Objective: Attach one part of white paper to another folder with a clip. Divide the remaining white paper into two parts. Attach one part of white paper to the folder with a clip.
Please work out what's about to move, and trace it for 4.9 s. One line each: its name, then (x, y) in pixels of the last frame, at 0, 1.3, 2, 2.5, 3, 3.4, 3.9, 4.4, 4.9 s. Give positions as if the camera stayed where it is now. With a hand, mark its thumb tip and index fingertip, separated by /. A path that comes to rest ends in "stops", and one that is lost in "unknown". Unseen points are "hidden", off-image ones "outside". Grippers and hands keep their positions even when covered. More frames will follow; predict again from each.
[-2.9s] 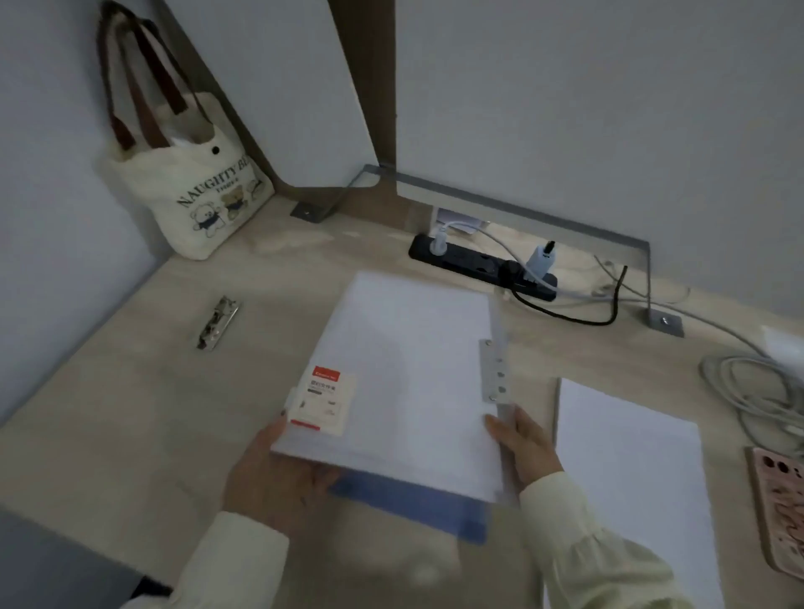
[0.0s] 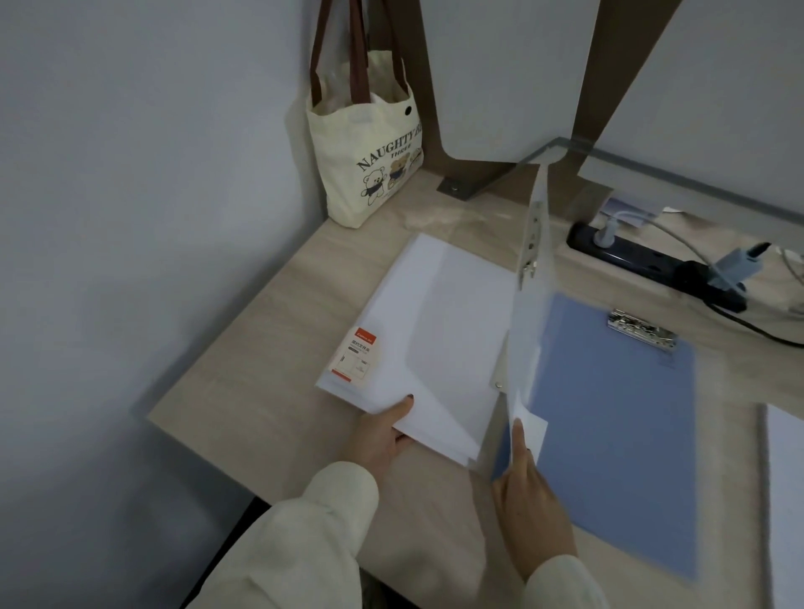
translucent clip folder with red label: (534, 352) (506, 372) stops
sheaf of white paper: (786, 502) (786, 502) outside outside outside outside outside (750, 501) (582, 460)
sheaf of white paper: hidden hidden hidden hidden hidden (725, 488) outside stops
left hand: (416, 400)/(414, 388) (455, 422)/(466, 453) (802, 539)/outside outside outside (795, 532)/(775, 515) outside/(789, 502) (802, 474)/(771, 440) (570, 416)/(566, 421)
right hand: (507, 469)/(517, 419) (652, 525)/(624, 506) outside outside outside outside outside outside (696, 489)/(679, 490)

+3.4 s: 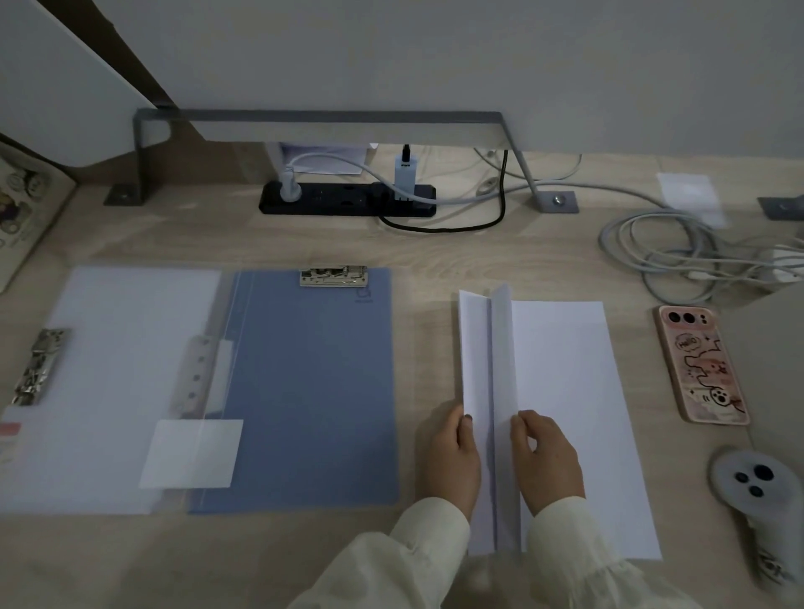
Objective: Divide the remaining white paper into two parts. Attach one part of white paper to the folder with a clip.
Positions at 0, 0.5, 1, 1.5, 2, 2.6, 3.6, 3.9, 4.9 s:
sheaf of white paper: (563, 412) (556, 419) (466, 399) (324, 420) (311, 401) (300, 398) (317, 403) (311, 401) (319, 381)
sheaf of white paper: (476, 377) (569, 385) stops
left hand: (464, 415)/(466, 401) (491, 403)/(471, 384) (397, 384)/(390, 356) (248, 408)/(256, 412) (248, 383)/(237, 404) (250, 378)/(240, 398) (243, 385)/(244, 385) (235, 381)/(236, 379) (240, 356)/(230, 369)
right hand: (519, 415)/(512, 411) (502, 431)/(491, 428) (543, 396)/(540, 380) (393, 414)/(388, 418) (380, 363)/(390, 339) (309, 289)/(305, 256) (397, 312)/(405, 298) (388, 347)/(393, 350) (395, 335)/(396, 341)

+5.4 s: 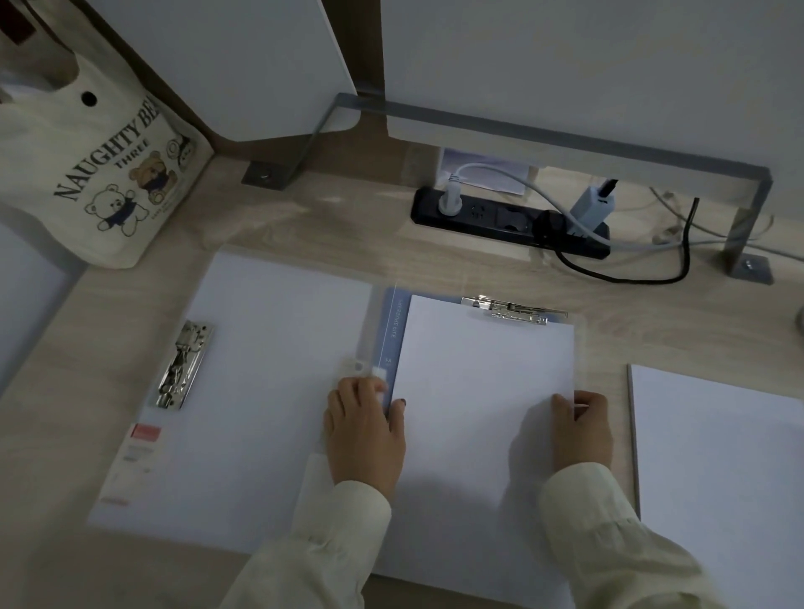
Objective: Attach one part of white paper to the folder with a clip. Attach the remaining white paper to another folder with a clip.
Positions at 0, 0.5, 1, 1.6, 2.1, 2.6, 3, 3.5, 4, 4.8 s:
sheaf of white paper: (480, 439) (483, 432) (483, 423) (480, 428) (484, 440) stops
sheaf of white paper: (726, 483) (726, 483) (726, 483) (726, 483) (726, 483) (726, 483) (714, 524) (774, 546) (547, 455) (328, 398)
left hand: (397, 410)/(382, 397) (435, 408)/(414, 368) (437, 409)/(416, 368) (437, 410)/(416, 368) (428, 402)/(407, 357) (602, 513)/(575, 475) (665, 587)/(623, 527) (693, 564)/(634, 492) (460, 478)/(464, 448) (171, 382)/(169, 366)
right hand: (559, 395)/(569, 398) (548, 361)/(563, 341) (503, 298)/(507, 271) (459, 326)/(464, 303) (466, 332)/(475, 296) (763, 530)/(777, 492) outside outside (644, 485)/(639, 470) (382, 421)/(382, 402)

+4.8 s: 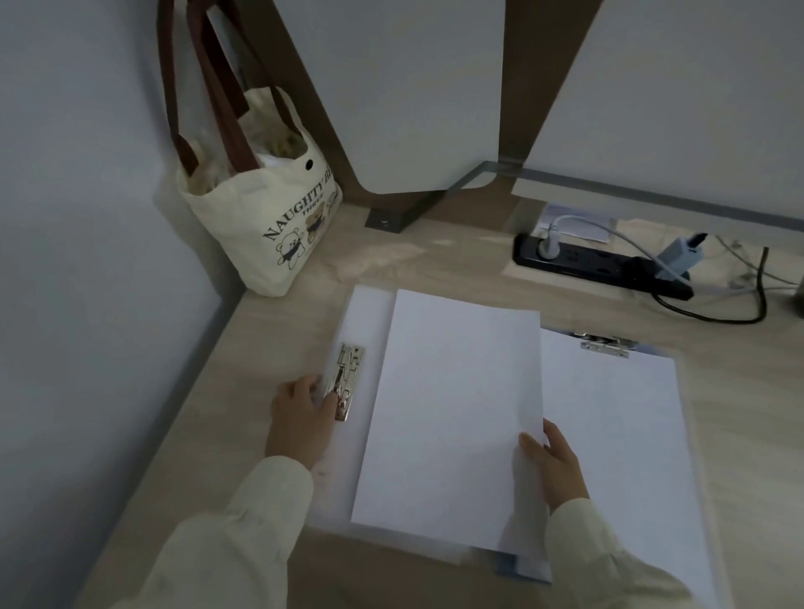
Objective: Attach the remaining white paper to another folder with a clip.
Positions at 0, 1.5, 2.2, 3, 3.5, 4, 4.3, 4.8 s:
translucent clip folder with red label: (345, 377) (345, 377) (343, 404) (509, 411) (513, 415) (516, 427) stops
sheaf of white paper: (459, 417) (442, 431) (448, 431) (426, 418) (427, 419) (428, 424) stops
left hand: (332, 397)/(321, 383) (334, 425)/(346, 420) (353, 327)/(356, 352) (336, 344)/(352, 354) (335, 371)/(342, 356) (332, 381)/(344, 383) (338, 399)/(343, 418) (342, 424)/(342, 425)
right hand: (522, 437)/(518, 420) (509, 444)/(503, 432) (510, 451)/(500, 435) (490, 440)/(487, 424) (492, 438)/(492, 420) (489, 444)/(488, 431) stops

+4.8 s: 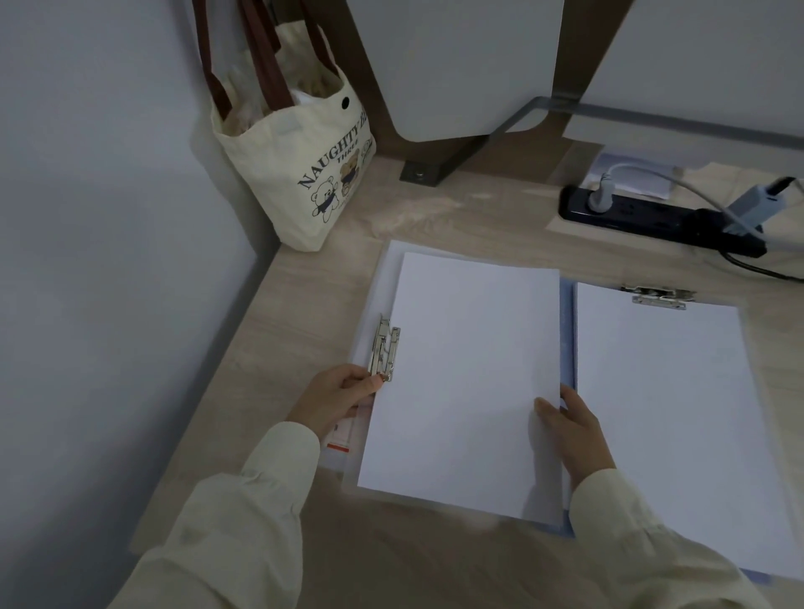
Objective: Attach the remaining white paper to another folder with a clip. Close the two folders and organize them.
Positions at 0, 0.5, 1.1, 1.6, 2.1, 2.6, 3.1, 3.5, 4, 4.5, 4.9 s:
translucent clip folder with red label: (567, 379) (570, 363) (669, 436) (763, 445) (737, 435) (522, 375) (444, 370) (451, 369) stops
blue folder: (567, 337) (567, 337) (567, 337) (567, 337) (567, 337) (567, 337) (567, 337) (567, 337) (649, 420) (632, 387) (459, 367)
sheaf of white paper: (467, 382) (467, 380) (642, 375) (754, 438) (728, 427) (514, 370) (439, 367) (447, 361) (447, 361) (447, 361) hidden
left hand: (382, 376)/(382, 376) (380, 377)/(387, 381) (579, 363)/(603, 345) (654, 471)/(614, 426) (664, 446)/(632, 439) (439, 393)/(422, 384) (368, 407)/(333, 366) (438, 409)/(388, 356) (547, 452)/(463, 394) (531, 414)/(489, 402) (370, 399)/(360, 362)
right hand: (538, 400)/(531, 387) (521, 399)/(553, 368) (633, 389)/(575, 372) outside/(803, 441) (799, 471)/(784, 470) (589, 428)/(599, 426) (518, 423)/(528, 428) (659, 434)/(660, 417) (744, 482)/(737, 479) (723, 473)/(731, 444) (539, 428)/(539, 393)

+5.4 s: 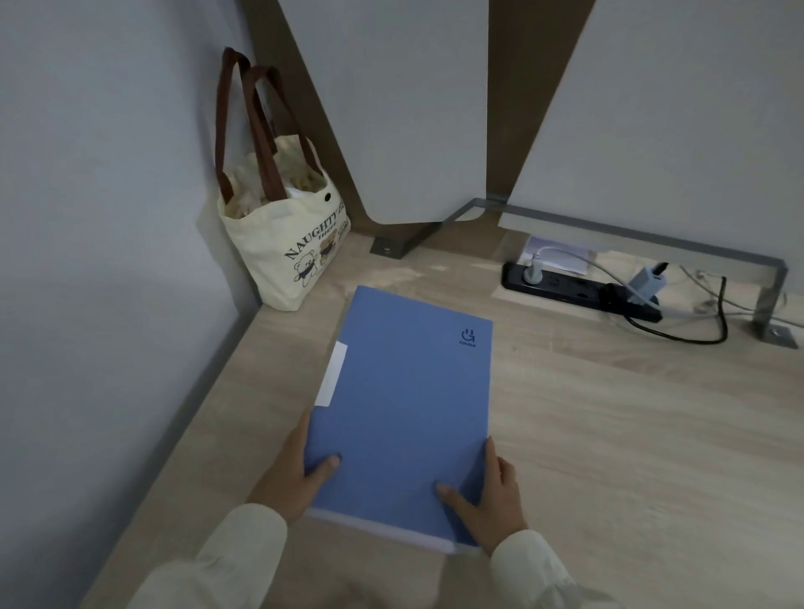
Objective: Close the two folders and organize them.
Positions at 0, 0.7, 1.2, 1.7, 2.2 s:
translucent clip folder with red label: (383, 531) (371, 454) (364, 406) (370, 410) (368, 412)
blue folder: (404, 408) (384, 335) (379, 282) (387, 282) (386, 287)
left hand: (340, 450)/(308, 395) (341, 467)/(323, 347) (340, 412)/(329, 319) (347, 302)/(336, 281) (345, 307)/(339, 291)
right hand: (429, 488)/(487, 437) (408, 463)/(454, 390) (403, 424)/(452, 355) (443, 340)/(461, 328) (445, 345)/(463, 330)

